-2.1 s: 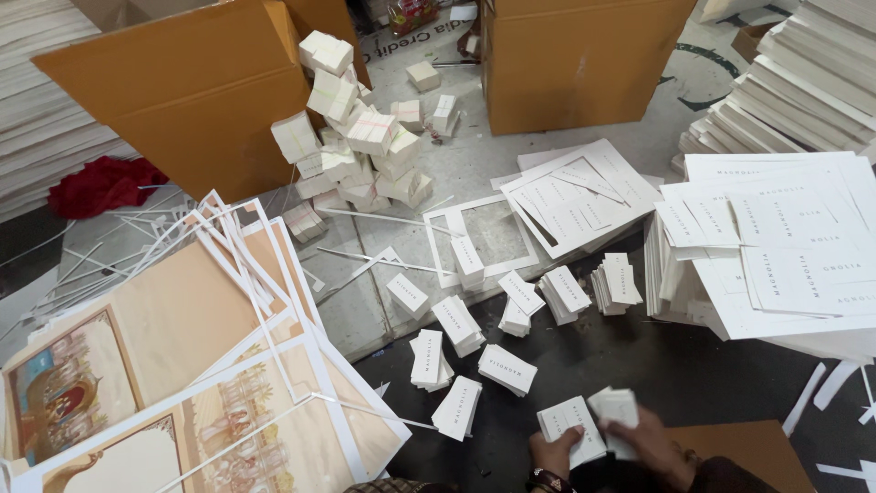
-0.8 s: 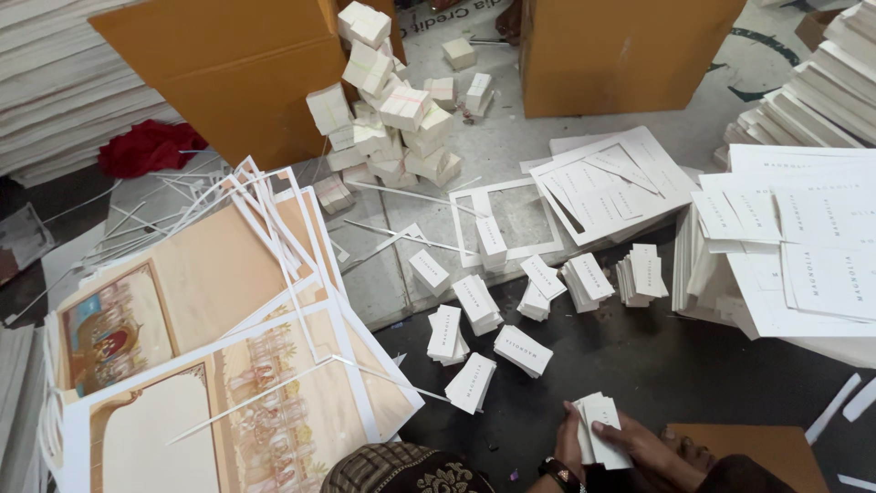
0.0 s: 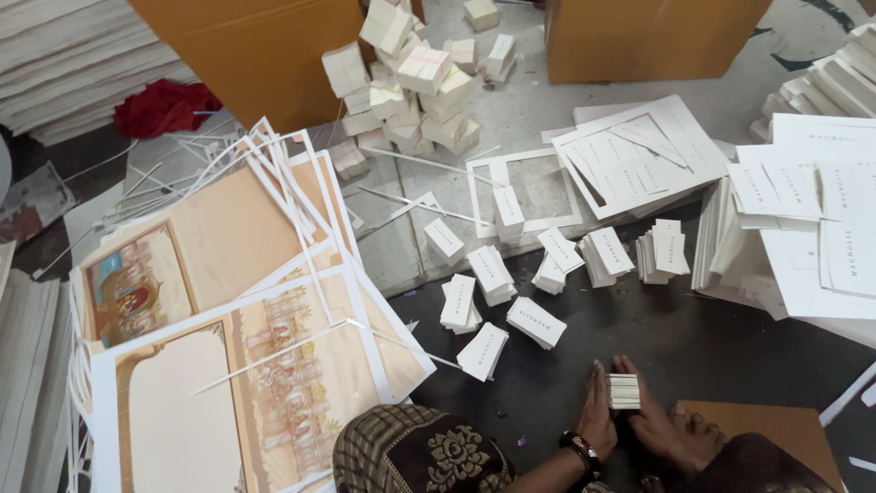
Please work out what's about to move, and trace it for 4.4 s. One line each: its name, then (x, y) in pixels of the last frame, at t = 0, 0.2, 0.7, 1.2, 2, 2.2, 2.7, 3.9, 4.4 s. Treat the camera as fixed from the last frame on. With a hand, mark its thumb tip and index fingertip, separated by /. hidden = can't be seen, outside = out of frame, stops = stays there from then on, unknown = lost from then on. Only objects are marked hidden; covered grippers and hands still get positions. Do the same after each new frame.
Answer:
stack of small white cards: (624, 392) (625, 391) (581, 316) (434, 218) (438, 235) stops
bunch of loose white Magnolia cards: (775, 190) (775, 190) (775, 190) (775, 190) (775, 190) (775, 190) (775, 190) (747, 197) (744, 184)
left hand: (611, 400)/(600, 346) (606, 401)/(601, 347) (588, 331)/(576, 321) (447, 210)/(446, 227) (445, 220)/(430, 241) (435, 218)/(415, 233) (463, 296)/(452, 282) (695, 204)/(677, 200) (697, 201)/(680, 194)
right hand: (618, 406)/(620, 350) (622, 401)/(620, 350) (663, 386)/(650, 370) (636, 418)/(628, 402) (666, 414)/(673, 401) (655, 405)/(679, 395) (649, 409)/(664, 391) (762, 284)/(768, 257) (780, 252)/(800, 226)

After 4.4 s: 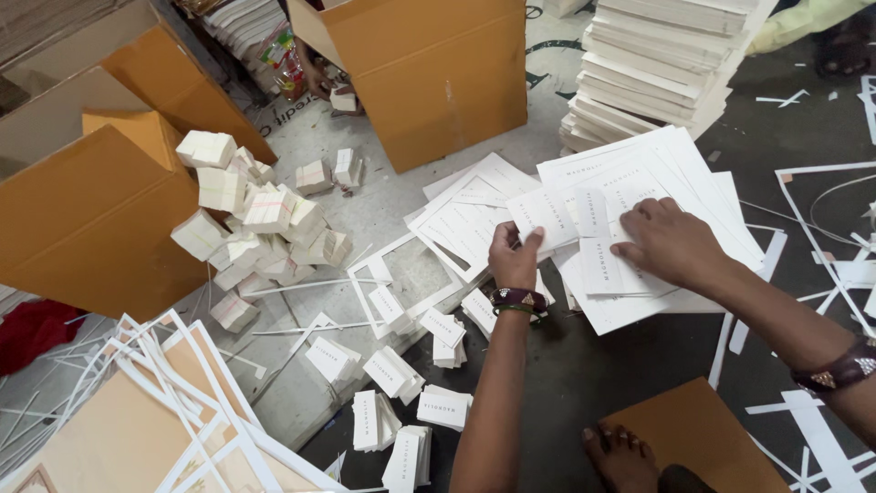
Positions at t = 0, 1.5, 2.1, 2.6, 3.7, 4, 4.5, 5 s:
bunch of loose white Magnolia cards: (542, 219) (525, 340) (547, 347) (559, 327) (631, 306) (552, 325) (533, 345) (578, 344)
left hand: (540, 230)/(527, 228) (504, 332)/(524, 315) (525, 336)/(537, 319) (511, 321)/(557, 297) (636, 304)/(647, 289) (547, 302)/(583, 302) (508, 323)/(540, 308) (583, 320)/(607, 309)
right hand: (614, 248)/(621, 221) (561, 354)/(546, 329) (602, 346)/(572, 307) (595, 322)/(585, 309) (763, 300)/(749, 285) (668, 261)/(674, 274) (579, 245)/(595, 238) (584, 221)/(627, 171)

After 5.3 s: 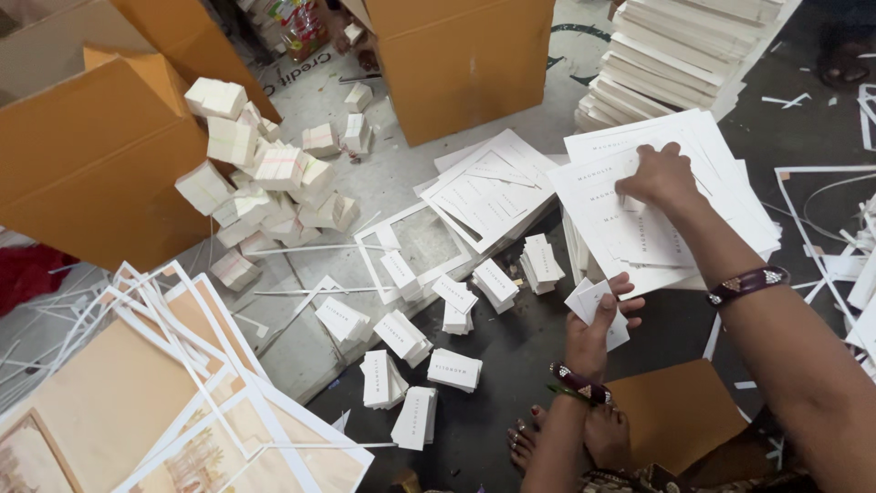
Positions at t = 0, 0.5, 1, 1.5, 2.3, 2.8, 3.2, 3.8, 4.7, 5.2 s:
bunch of loose white Magnolia cards: (598, 312) (629, 291) (642, 292) (640, 294) (632, 285) (582, 324) (540, 317) (541, 320) (512, 283) (511, 302)
left hand: (608, 293)/(621, 278) (651, 294)/(651, 275) (661, 301)/(655, 298) (660, 302)/(653, 298) (650, 283)/(643, 265) (554, 293)/(603, 290) (537, 296)/(543, 277) (542, 296)/(550, 287) (513, 282)/(508, 267) (490, 293)/(509, 266)
right hand: (612, 192)/(641, 151) (634, 209)/(627, 161) (620, 200)/(619, 157) (620, 206)/(621, 167) (686, 159)/(691, 136) (580, 311)/(553, 282) (618, 266)/(624, 207) (633, 241)/(627, 208) (541, 275)/(543, 263) (526, 290)/(518, 269)

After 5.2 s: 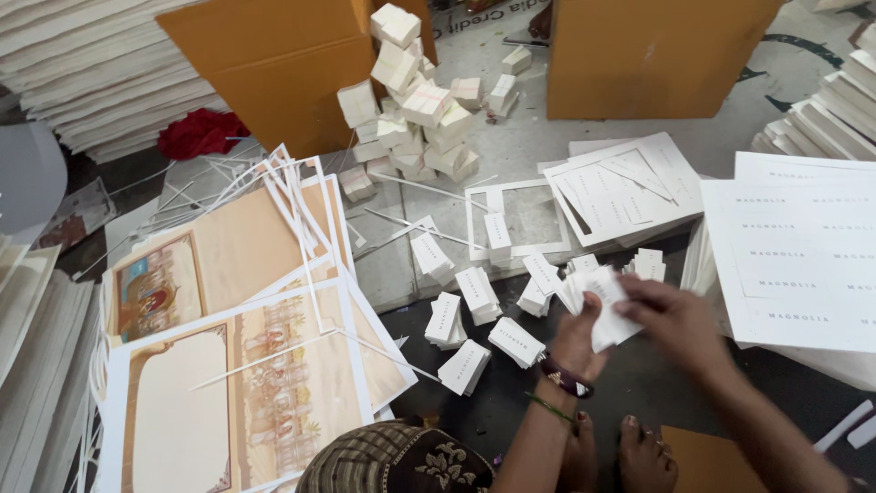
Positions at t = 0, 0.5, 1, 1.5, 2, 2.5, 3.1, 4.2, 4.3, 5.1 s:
bunch of loose white Magnolia cards: (605, 307) (607, 331) (600, 332) (528, 305) (478, 287) stops
batch of white die-cut Magnolia sheets: (803, 257) (803, 257) (803, 257) (803, 257) (803, 257) (803, 257) (812, 263) (845, 252) stops
left hand: (586, 290)/(615, 273) (631, 308)/(632, 290) (641, 316)/(637, 297) (547, 292)/(547, 287) (420, 297)/(417, 290) (479, 291)/(480, 284) (717, 333)/(696, 290) (697, 310)/(688, 262) (697, 311)/(687, 264) (709, 316)/(690, 265)
right hand: (624, 304)/(624, 281) (612, 369)/(588, 276) (625, 373)/(589, 280) (547, 343)/(516, 266) (510, 311)/(465, 267) (644, 293)/(628, 238) outside outside outside outside

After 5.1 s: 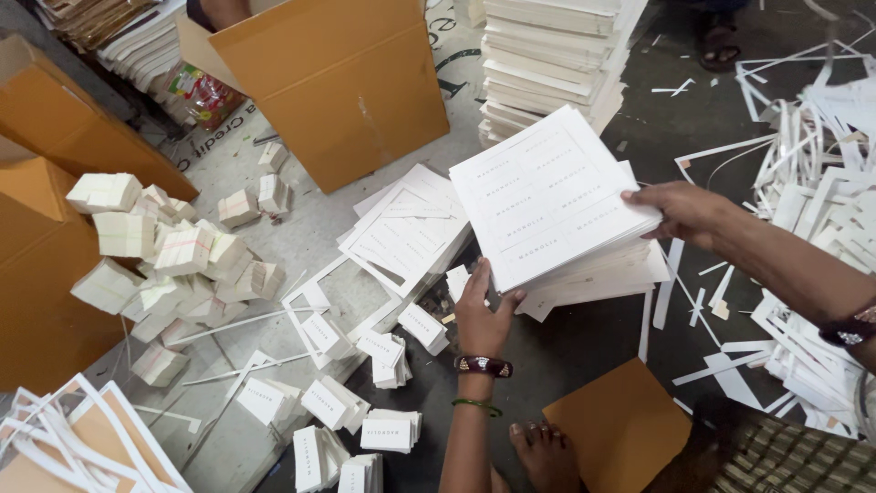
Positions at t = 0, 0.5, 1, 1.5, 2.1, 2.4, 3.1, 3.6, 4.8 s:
batch of white die-cut Magnolia sheets: (552, 200) (551, 206) (543, 313) (540, 341) (540, 368) (539, 372) (535, 365) (536, 358) (544, 407)
left hand: (519, 291)/(485, 259) (457, 277)/(487, 280) (491, 343)/(497, 326) (493, 374)/(482, 357) (499, 393)/(469, 363) (489, 394)/(463, 364) (487, 388)/(453, 357) (484, 387)/(483, 377) (503, 372)/(506, 369)
right hand: (627, 195)/(624, 209) (621, 204)/(630, 202) (604, 305)/(598, 292) (594, 341)/(588, 333) (578, 369)/(578, 320) (596, 365)/(605, 313) (591, 372)/(591, 317) (568, 366)/(563, 330) (588, 370)/(595, 359)

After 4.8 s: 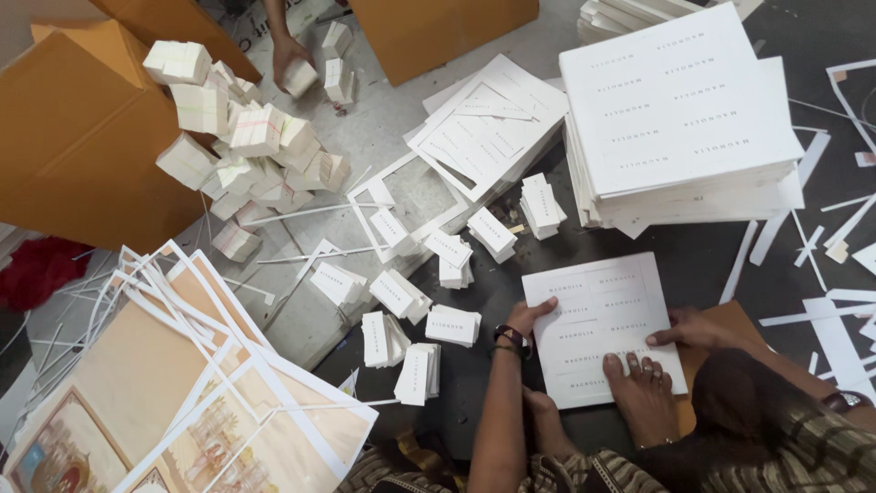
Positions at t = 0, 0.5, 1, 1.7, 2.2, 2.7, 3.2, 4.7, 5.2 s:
thick block of white Magnolia cards: hidden hidden (588, 321) (571, 317) (589, 296) (555, 299) (556, 293) (582, 304) (571, 301)
left hand: (564, 292)/(565, 289) (568, 304)/(570, 294) (579, 308)/(587, 293) (535, 269)/(559, 279) (532, 280)/(523, 270) (536, 277)/(540, 270) (535, 271)/(539, 270) (505, 271)/(540, 276) (528, 264)/(537, 262)
right hand: (653, 302)/(662, 292) (584, 275)/(588, 268) (585, 280)/(601, 287) (561, 308)/(571, 295) (598, 292)/(596, 285) (564, 300)/(568, 284) (563, 283)/(567, 281) (615, 242)/(593, 275) (571, 294)/(560, 278)

